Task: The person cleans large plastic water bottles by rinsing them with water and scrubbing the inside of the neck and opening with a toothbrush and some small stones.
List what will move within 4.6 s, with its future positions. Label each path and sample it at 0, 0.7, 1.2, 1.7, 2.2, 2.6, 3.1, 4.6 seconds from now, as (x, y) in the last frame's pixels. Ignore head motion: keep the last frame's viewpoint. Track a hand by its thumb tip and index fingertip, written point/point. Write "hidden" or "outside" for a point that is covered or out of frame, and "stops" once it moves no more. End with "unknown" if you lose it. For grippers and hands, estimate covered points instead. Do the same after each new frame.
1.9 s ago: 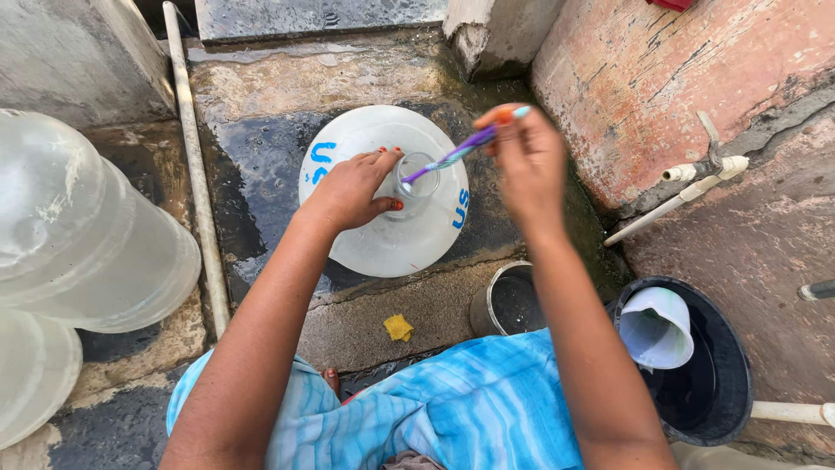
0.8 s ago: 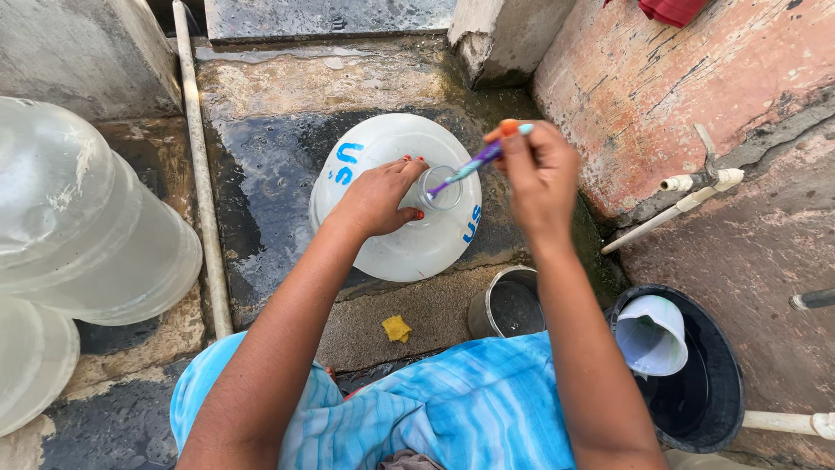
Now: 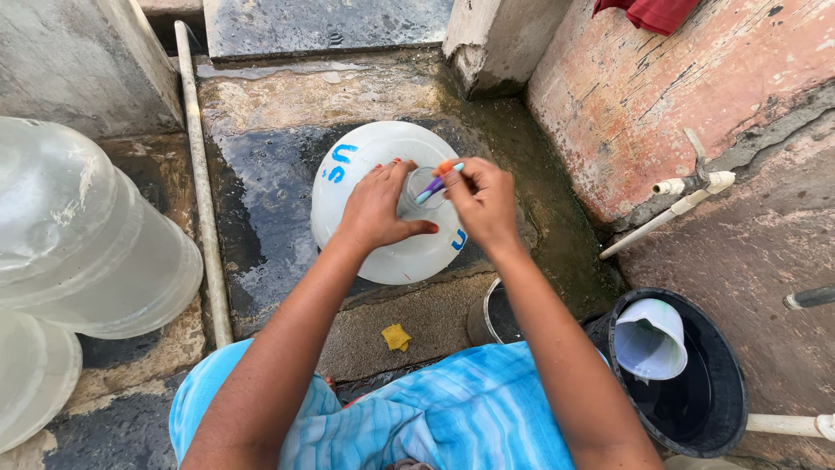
purple and teal toothbrush: (437, 184) (443, 179) (437, 177) (431, 182) (432, 186) (454, 177) (467, 173) (452, 177)
left hand: (430, 224)/(413, 166) (418, 231)/(423, 181) stops
right hand: (452, 165)/(442, 171) (465, 157)/(452, 164) (457, 148)/(445, 162) (447, 156)/(437, 164) (446, 162)/(437, 171) (476, 150)/(464, 158) (495, 141)/(481, 155) (471, 146)/(459, 165)

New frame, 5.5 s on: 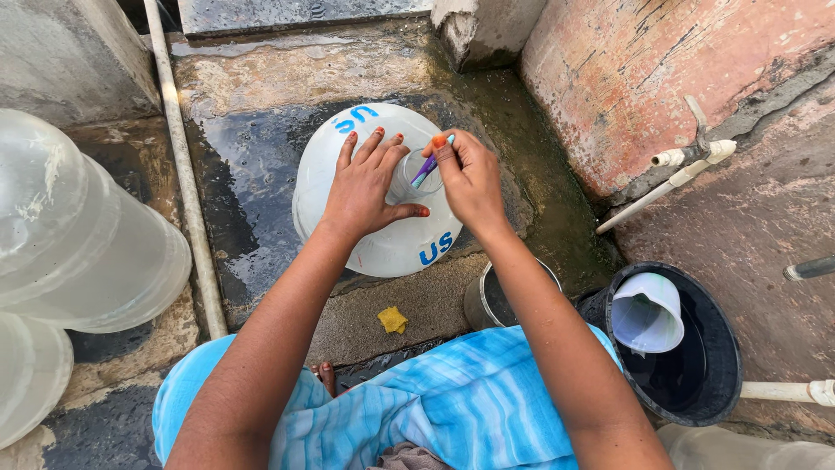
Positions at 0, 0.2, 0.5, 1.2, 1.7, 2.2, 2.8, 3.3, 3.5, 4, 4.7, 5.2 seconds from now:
purple and teal toothbrush: (429, 164) (462, 144) (436, 161) (446, 157) (434, 166) (454, 163) (453, 159) (465, 154) (435, 163) (440, 169) (455, 162) (444, 167)
left hand: (427, 220)/(404, 150) (429, 219)/(406, 153) (431, 217)/(407, 154) (420, 217)/(407, 156) (401, 228)/(414, 160) (420, 223)/(421, 166) (417, 207)/(409, 151) (419, 208)/(412, 154) (418, 209)/(414, 155) (418, 210)/(413, 156) (413, 212)/(407, 155) (411, 211)/(404, 153)
right hand: (437, 136)/(432, 153) (497, 103)/(480, 122) (454, 131)/(443, 142) (464, 120)/(453, 139) (445, 136)/(439, 148) (464, 138)/(458, 149) (468, 137)/(456, 149) (484, 123)/(470, 137) (444, 134)/(436, 148) (449, 137)/(441, 156) (470, 126)/(460, 149) (454, 132)/(446, 154)

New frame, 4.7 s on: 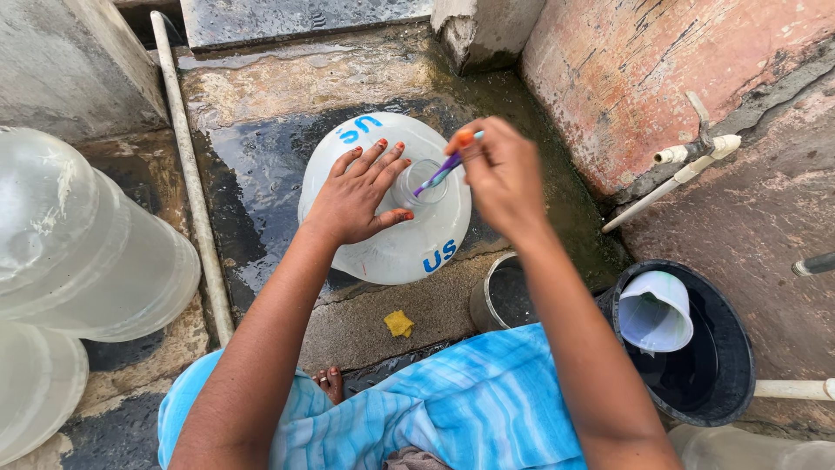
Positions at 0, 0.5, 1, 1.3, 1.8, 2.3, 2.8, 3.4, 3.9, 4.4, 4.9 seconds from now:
purple and teal toothbrush: (447, 166) (438, 171) (437, 172) (436, 177) (450, 175) (459, 171) (454, 172) (439, 180) (417, 176) (410, 211) (420, 188)
large translucent water bottle with blue US lettering: (385, 198) (383, 198) (384, 198) (380, 197) (383, 200) (384, 198) (385, 199) (384, 204) (369, 210) (381, 218) (377, 210)
left hand: (411, 216)/(404, 160) (409, 215)/(401, 158) (408, 216)/(401, 157) (403, 218)/(395, 155) (405, 225)/(400, 160) (404, 227)/(401, 159) (403, 228)/(404, 162) (407, 228)/(407, 166) (402, 232)/(397, 178) (385, 250)/(416, 200) (419, 232)/(409, 180)
right hand: (461, 130)/(453, 153) (446, 136)/(439, 158) (445, 137)/(441, 157) (447, 156)/(443, 166) (463, 150)/(458, 165) (477, 142)/(467, 163) (461, 147)/(457, 163) (443, 155)/(443, 161) (431, 155)/(419, 165) (406, 202)/(410, 192) (423, 156)/(422, 175)

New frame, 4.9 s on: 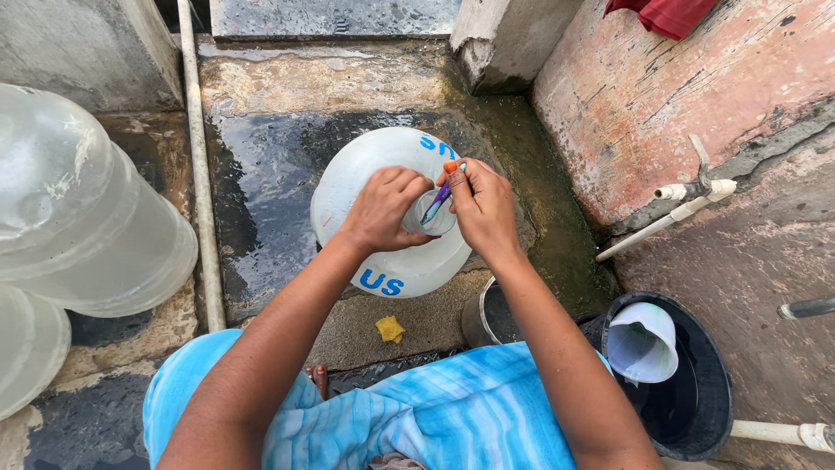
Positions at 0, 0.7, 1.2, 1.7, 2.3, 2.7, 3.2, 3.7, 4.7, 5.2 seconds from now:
purple and teal toothbrush: (442, 196) (444, 191) (448, 184) (457, 182) (482, 191) (457, 194) (444, 189) (443, 204) (452, 187) (448, 188)
left hand: (433, 239)/(429, 186) (420, 238)/(431, 185) (420, 236)/(431, 181) (424, 237)/(434, 183) (424, 242)/(439, 176) (425, 241)/(436, 180) (430, 228)/(429, 170) (411, 250)/(438, 195) (413, 245)/(430, 172) (423, 236)/(425, 168)
right hand: (450, 165)/(445, 183) (460, 159)/(448, 175) (469, 154)/(455, 160) (480, 148)/(466, 163) (503, 166)/(492, 184) (470, 166)/(463, 181) (454, 167)/(446, 179) (444, 177)/(445, 193) (466, 157)/(458, 172) (456, 152)/(451, 171)

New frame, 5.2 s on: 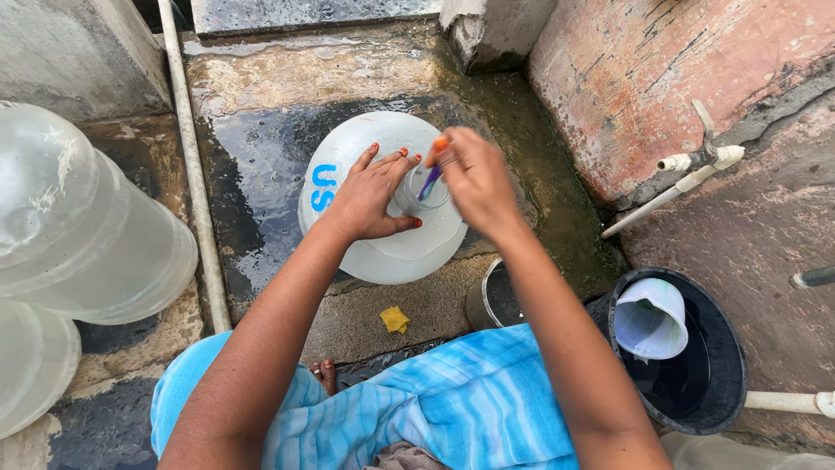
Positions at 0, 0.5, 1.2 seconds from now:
right hand: (438, 139)/(436, 158) (435, 147)/(434, 167) (465, 138)/(458, 164)

